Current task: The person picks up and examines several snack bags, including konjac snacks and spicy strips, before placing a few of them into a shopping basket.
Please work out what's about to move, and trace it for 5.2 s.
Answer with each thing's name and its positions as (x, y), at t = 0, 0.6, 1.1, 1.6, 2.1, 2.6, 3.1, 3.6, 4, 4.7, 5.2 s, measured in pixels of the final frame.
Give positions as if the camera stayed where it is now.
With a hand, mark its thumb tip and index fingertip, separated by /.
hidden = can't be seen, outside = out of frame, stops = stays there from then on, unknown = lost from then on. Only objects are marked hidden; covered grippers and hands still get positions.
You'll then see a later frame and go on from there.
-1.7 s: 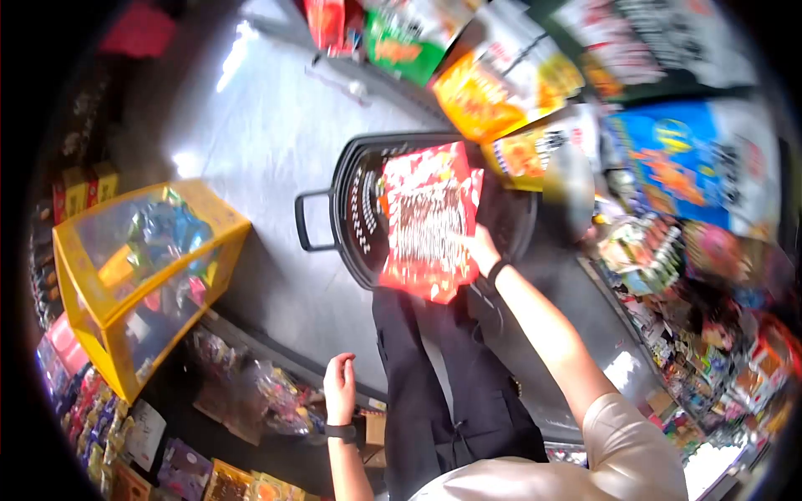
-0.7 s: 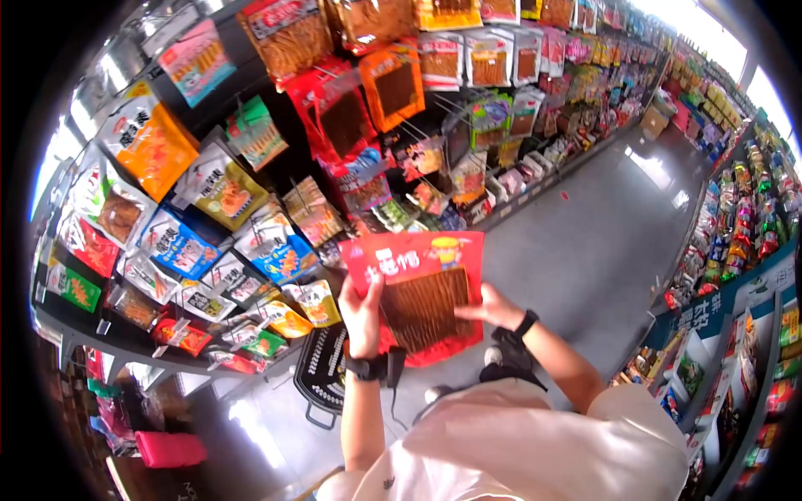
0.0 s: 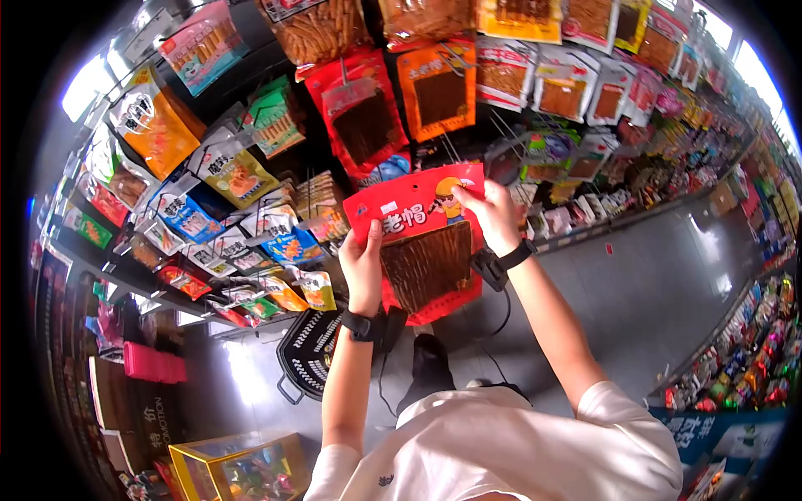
red spicy strip bag: (420, 245) (369, 154) (368, 145) (366, 139) (360, 123) stops
orange spicy strip bag: hidden hidden hidden hidden (347, 350) (347, 350) (347, 350) (353, 352) (328, 346) (317, 343) (445, 274)
left hand: (374, 221)/(380, 219) (320, 123)/(325, 121) (320, 114)/(324, 115) (319, 113)/(318, 115) (318, 316)/(314, 314) (302, 410)/(304, 408) (316, 417)/(318, 415) (326, 424)/(330, 423) (308, 421)/(311, 419) (283, 388)/(277, 381) (404, 257)/(415, 257)
right hand: (455, 189)/(457, 184) (384, 98)/(385, 96) (382, 89)/(383, 88) (377, 79)/(380, 83) (374, 103)/(388, 88) (312, 340)/(311, 337) (354, 343)/(357, 337) (360, 338)/(362, 335) (329, 339)/(337, 339) (319, 327)/(322, 329) (482, 243)/(477, 248)

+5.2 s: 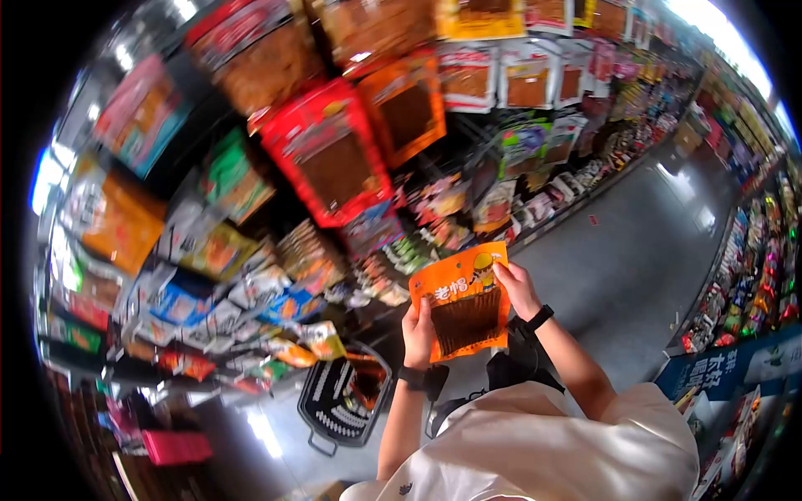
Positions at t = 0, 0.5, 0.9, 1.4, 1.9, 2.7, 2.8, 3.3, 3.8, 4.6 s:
orange spicy strip bag: (462, 304) (458, 170) (438, 148) (420, 137) (403, 111) stops
orange spicy strip bag: hidden hidden hidden hidden hidden (353, 369) (357, 365) (356, 390) (328, 395) (452, 158)
left hand: (421, 301)/(431, 298) (426, 154)/(434, 155) (402, 136)/(411, 137) (392, 118)/(388, 118) (439, 323)/(433, 318) (345, 427)/(347, 426) (344, 419)/(345, 417) (342, 410)/(342, 411) (292, 420)/(293, 412) (425, 138)/(420, 133)
right hand: (495, 266)/(490, 272) (491, 123)/(484, 121) (472, 102)/(465, 95) (444, 82)/(441, 87) (441, 104)/(453, 87) (363, 379)/(361, 369) (361, 373)/(355, 360) (354, 383)/(353, 380) (339, 383)/(340, 379) (486, 112)/(480, 107)

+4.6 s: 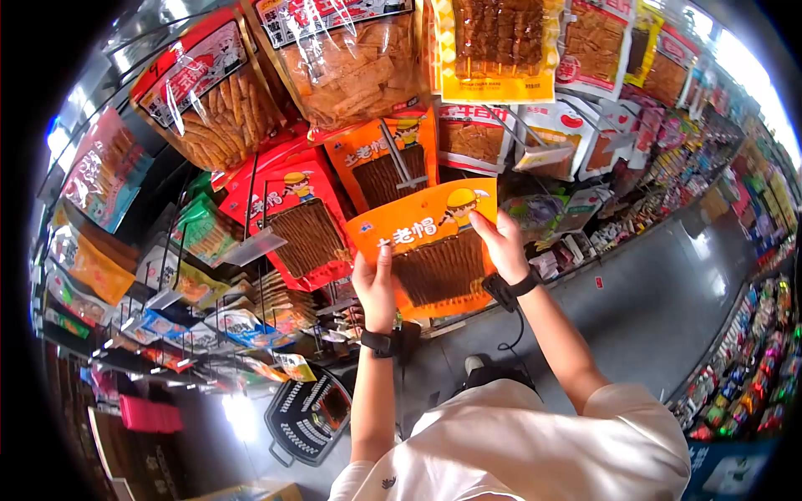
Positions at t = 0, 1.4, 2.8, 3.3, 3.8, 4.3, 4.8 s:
orange spicy strip bag: (429, 250) (395, 172) (395, 172) (395, 172) (395, 172) (395, 172) hidden
orange spicy strip bag: (339, 404) (339, 404) (278, 436) (333, 421) (429, 255) (414, 238) (401, 202)
left hand: (383, 248)/(381, 237) (314, 463)/(317, 462) (266, 468)/(260, 468) (291, 431)/(286, 423) (389, 263)/(373, 249) (376, 243)/(359, 233) (368, 257)/(348, 248)
right hand: (472, 218)/(467, 205) (326, 418)/(326, 417) (280, 428)/(276, 423) (361, 410)/(359, 396) (472, 225)/(468, 208) (456, 197)/(450, 185) (432, 156)/(432, 153)

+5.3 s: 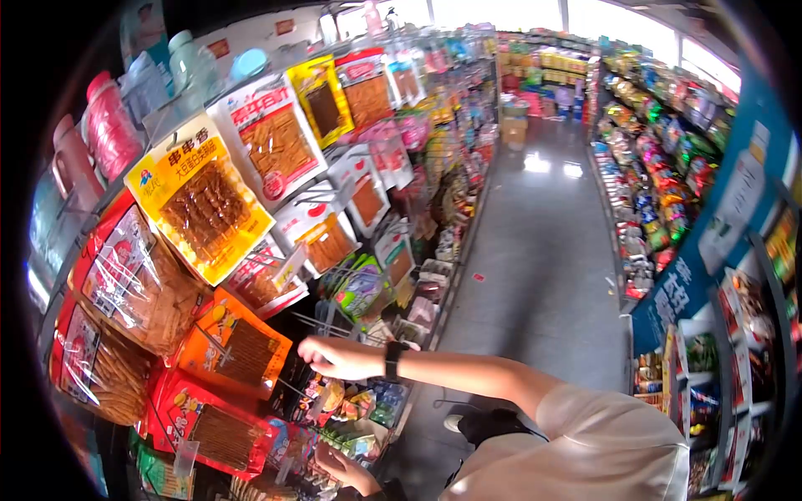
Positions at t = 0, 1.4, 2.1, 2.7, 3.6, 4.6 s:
orange spicy strip bag: hidden hidden outside outside outside (265, 381)
left hand: (330, 451)/(321, 447) outside outside outside outside (231, 395)/(231, 389)

